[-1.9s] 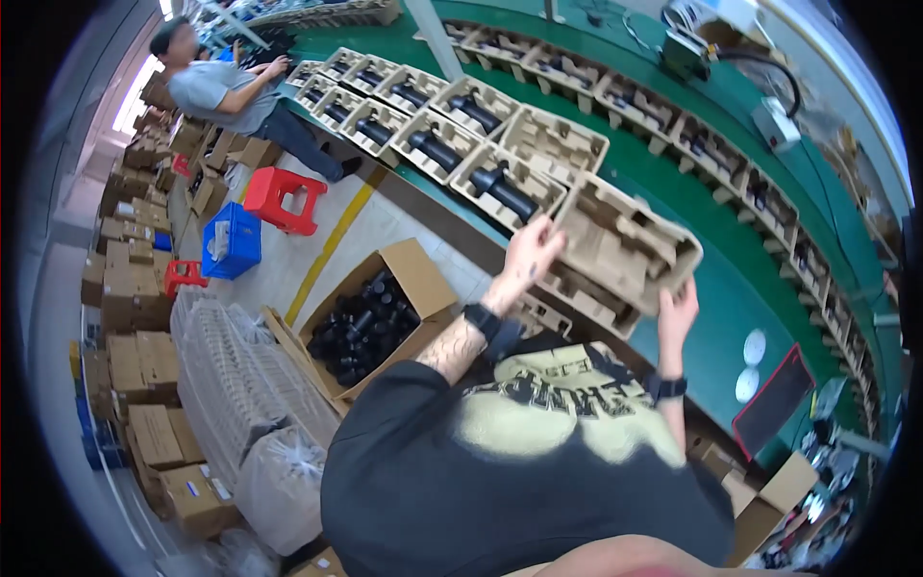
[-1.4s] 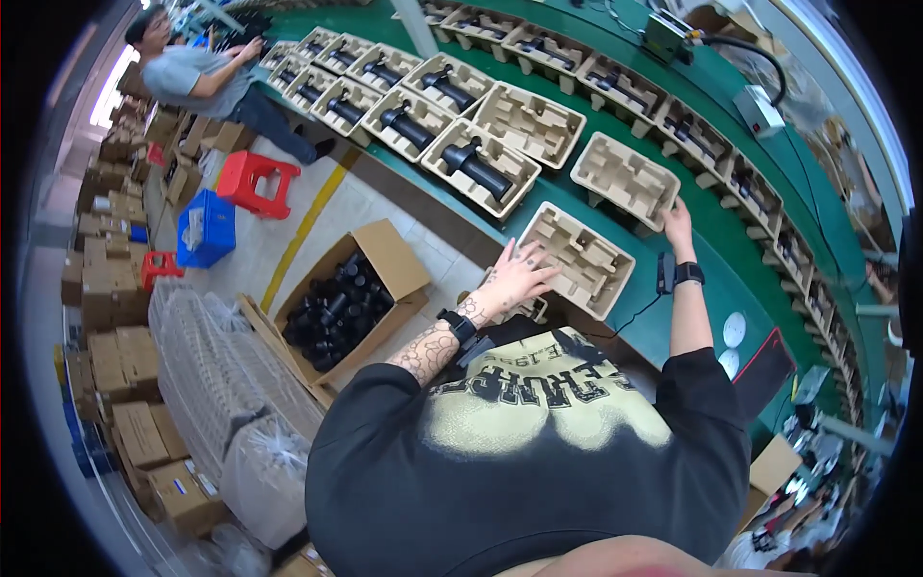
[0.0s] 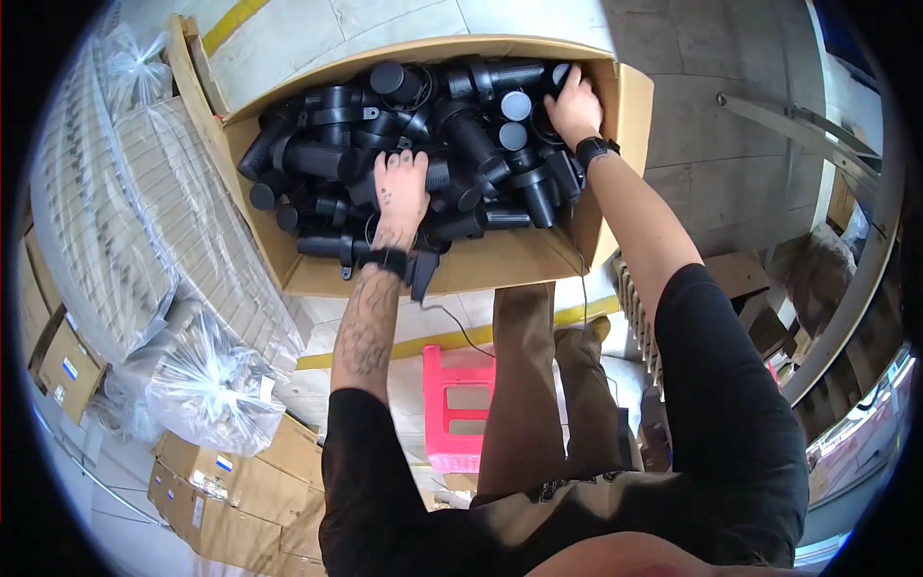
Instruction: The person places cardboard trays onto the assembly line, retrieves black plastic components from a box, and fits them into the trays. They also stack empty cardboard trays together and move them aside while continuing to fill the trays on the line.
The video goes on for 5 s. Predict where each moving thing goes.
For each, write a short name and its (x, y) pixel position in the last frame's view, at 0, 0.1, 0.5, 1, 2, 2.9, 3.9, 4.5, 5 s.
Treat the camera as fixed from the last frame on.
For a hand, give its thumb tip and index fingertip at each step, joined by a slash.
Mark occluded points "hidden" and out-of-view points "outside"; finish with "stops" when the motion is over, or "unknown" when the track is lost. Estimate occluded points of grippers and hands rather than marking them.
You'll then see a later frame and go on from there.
black plastic component: (411, 170) (396, 196) (360, 322) (721, 534) (787, 476) (765, 476) (779, 504) (869, 352) (872, 349)
black plastic component: (562, 79) (565, 80) (612, 137) (752, 451) (808, 441) (809, 402) (816, 421) stops
black plastic component: hidden hidden (585, 207) (706, 499) (765, 442) stops
left hand: (417, 188)/(419, 152) (409, 214)/(409, 178) (387, 318)/(354, 301) (710, 526)/(772, 506) (775, 482)/(803, 460) (751, 486)/(782, 455) (810, 470)/(803, 460) (710, 461)/(717, 433) (682, 454)/(687, 427)
right hand: (547, 94)/(575, 63) (554, 97)/(581, 69) (654, 193)/(673, 167) (771, 484)/(758, 474) (806, 467)/(805, 461) (812, 431)/(816, 423) (788, 503)/(812, 500) (859, 353)/(876, 345) (855, 349)/(879, 342)

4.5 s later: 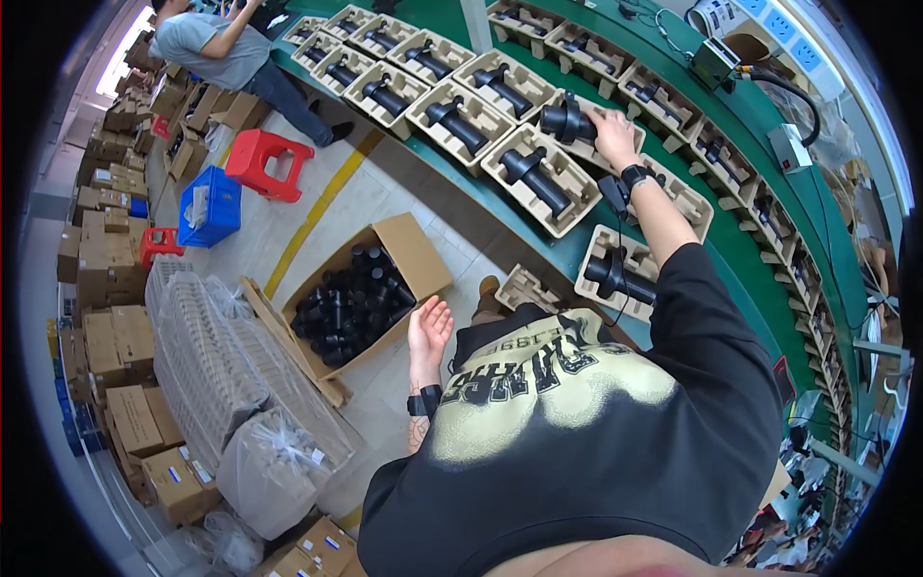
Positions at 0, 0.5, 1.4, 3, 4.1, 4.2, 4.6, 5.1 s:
stack of cardboard trays: (528, 293) (528, 293) (528, 293) (492, 358) (784, 410) (782, 405) (789, 331) (779, 356)
left hand: (423, 307)/(438, 298) (427, 323)/(441, 316) (447, 326)/(454, 327) (413, 302)/(415, 306) (741, 295)/(740, 281) (742, 299)/(737, 301) (713, 289)/(713, 293) (479, 202)/(491, 204)
right hand: (596, 133)/(583, 108) (586, 140)/(582, 103) (507, 354)/(500, 348) (570, 390)/(570, 374) (773, 554)/(784, 541) (789, 533)/(796, 519) (838, 409)/(839, 392) (826, 425)/(837, 402)

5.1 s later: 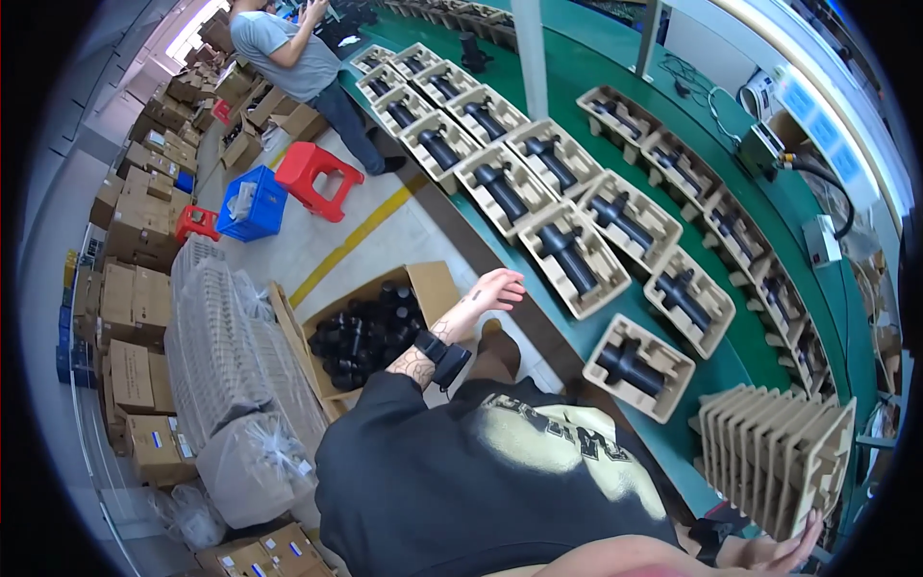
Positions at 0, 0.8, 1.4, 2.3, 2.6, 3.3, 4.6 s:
cardboard box of black components: (372, 332) (372, 332) (372, 332) (363, 343) (358, 314) (339, 256) (329, 112)
left hand: (513, 273)/(523, 276) (397, 165)/(412, 168) (346, 226)/(351, 227) (370, 284)/(367, 289) (368, 260)/(367, 267) (380, 226)/(380, 231) (414, 128)/(422, 117)
right hand: (803, 523)/(818, 501) (550, 235)/(548, 227) (448, 171)/(453, 169) (414, 145)/(416, 119) (414, 154)/(419, 128) (407, 152)/(413, 127) (453, 163)/(464, 136)

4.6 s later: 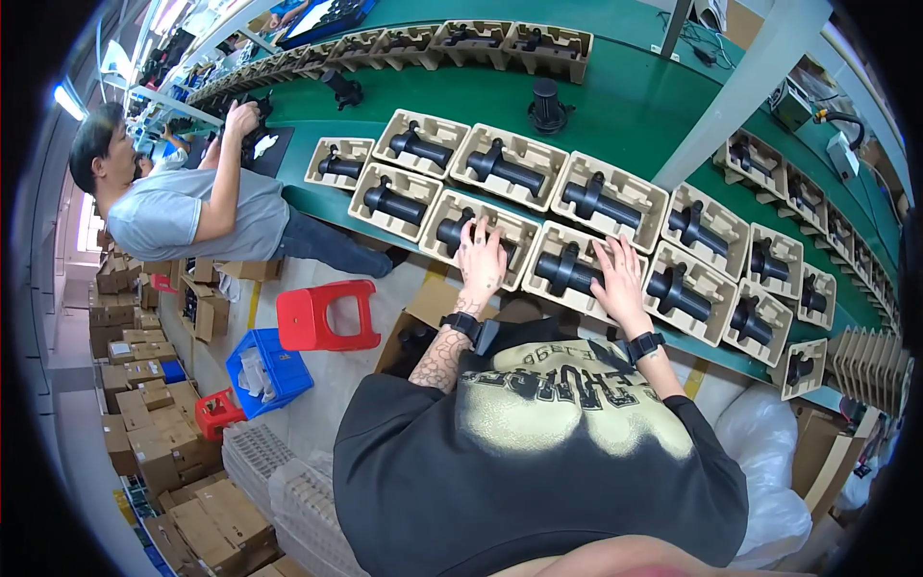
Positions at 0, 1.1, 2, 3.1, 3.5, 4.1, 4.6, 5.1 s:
left hand: (500, 248)/(500, 228) (482, 201)/(472, 174) (545, 218)/(565, 188) (693, 248)/(702, 221) (737, 274)/(745, 256) (723, 269)/(733, 250) (683, 225)/(692, 209) (691, 216)/(702, 202)
right hand: (599, 283)/(599, 244) (609, 280)/(604, 248) (608, 269)/(623, 231) unknown

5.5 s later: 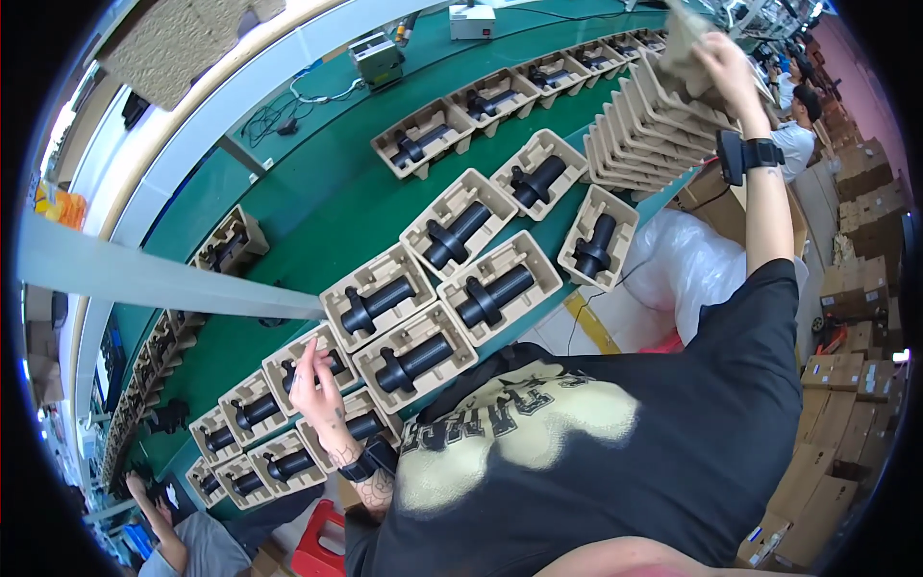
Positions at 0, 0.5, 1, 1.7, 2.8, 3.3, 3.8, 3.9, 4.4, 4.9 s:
molded cardboard tray: (688, 50) (341, 177) (348, 188) (360, 170) stops
black plastic component: (271, 320) (271, 320) (282, 281) (309, 210) (358, 176) stops
cardboard tray with black component: (231, 242) (231, 242) (231, 242) (231, 242) (231, 242) (231, 242) (231, 242) (231, 242) (248, 213) (289, 194)
cardboard tray with black component: (190, 299) (190, 299) (190, 299) (190, 299) (190, 299) (190, 299) (190, 299) (190, 299) (190, 299) (217, 261)
cardboard tray with black component: (150, 432) (150, 432) (150, 432) (150, 432) (150, 432) (150, 432) (150, 432) (150, 432) (159, 336) (184, 314)
left hand: (315, 355)/(312, 336) (253, 328)/(235, 316) (261, 296)/(252, 285) (297, 230)/(320, 247) (295, 498)/(289, 483) unknown
right hand: (701, 51)/(704, 50) (342, 194)/(348, 175) (348, 234)/(346, 218) (312, 233)/(310, 213) (437, 277)/(410, 262) outside unknown

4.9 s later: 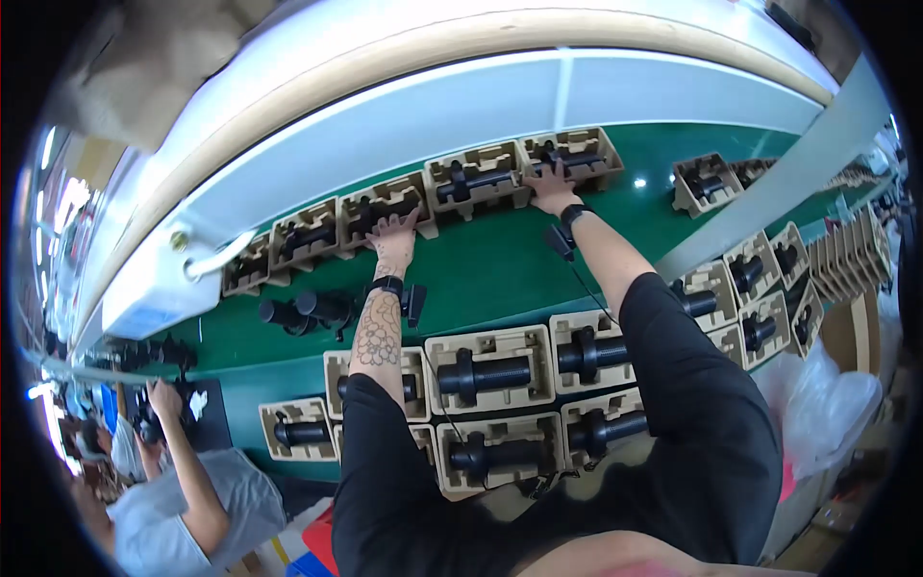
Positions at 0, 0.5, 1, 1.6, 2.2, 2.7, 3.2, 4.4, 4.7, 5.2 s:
cardboard tray with black component: (571, 159) (625, 185) (655, 193) stops
cardboard tray with black component: (476, 176) (531, 207) (563, 208) (567, 209) (575, 201) stops
cardboard tray with black component: (387, 211) (428, 227) (461, 232) (460, 241) (474, 226) stops
molded cardboard tray: hidden hidden hidden hidden (881, 248) (881, 248) (881, 248) (868, 242) (758, 289) (701, 309)
left hand: (408, 229)/(412, 209) (461, 250)/(464, 243) (495, 258)/(502, 251) (551, 251)/(552, 230) (552, 273)/(541, 240) (680, 402)/(697, 379) (695, 394)/(715, 372) (864, 231)/(856, 232) (764, 304)/(763, 316) (712, 376)/(712, 379)
right hand: (541, 200)/(527, 178) (589, 218)/(584, 218) (617, 219)/(615, 218) (594, 290)/(584, 284) (847, 342)/(848, 331) (718, 409)/(711, 408) (872, 320)/(875, 309) (900, 268)/(894, 256) (865, 258)/(863, 257) (880, 246)/(876, 239)

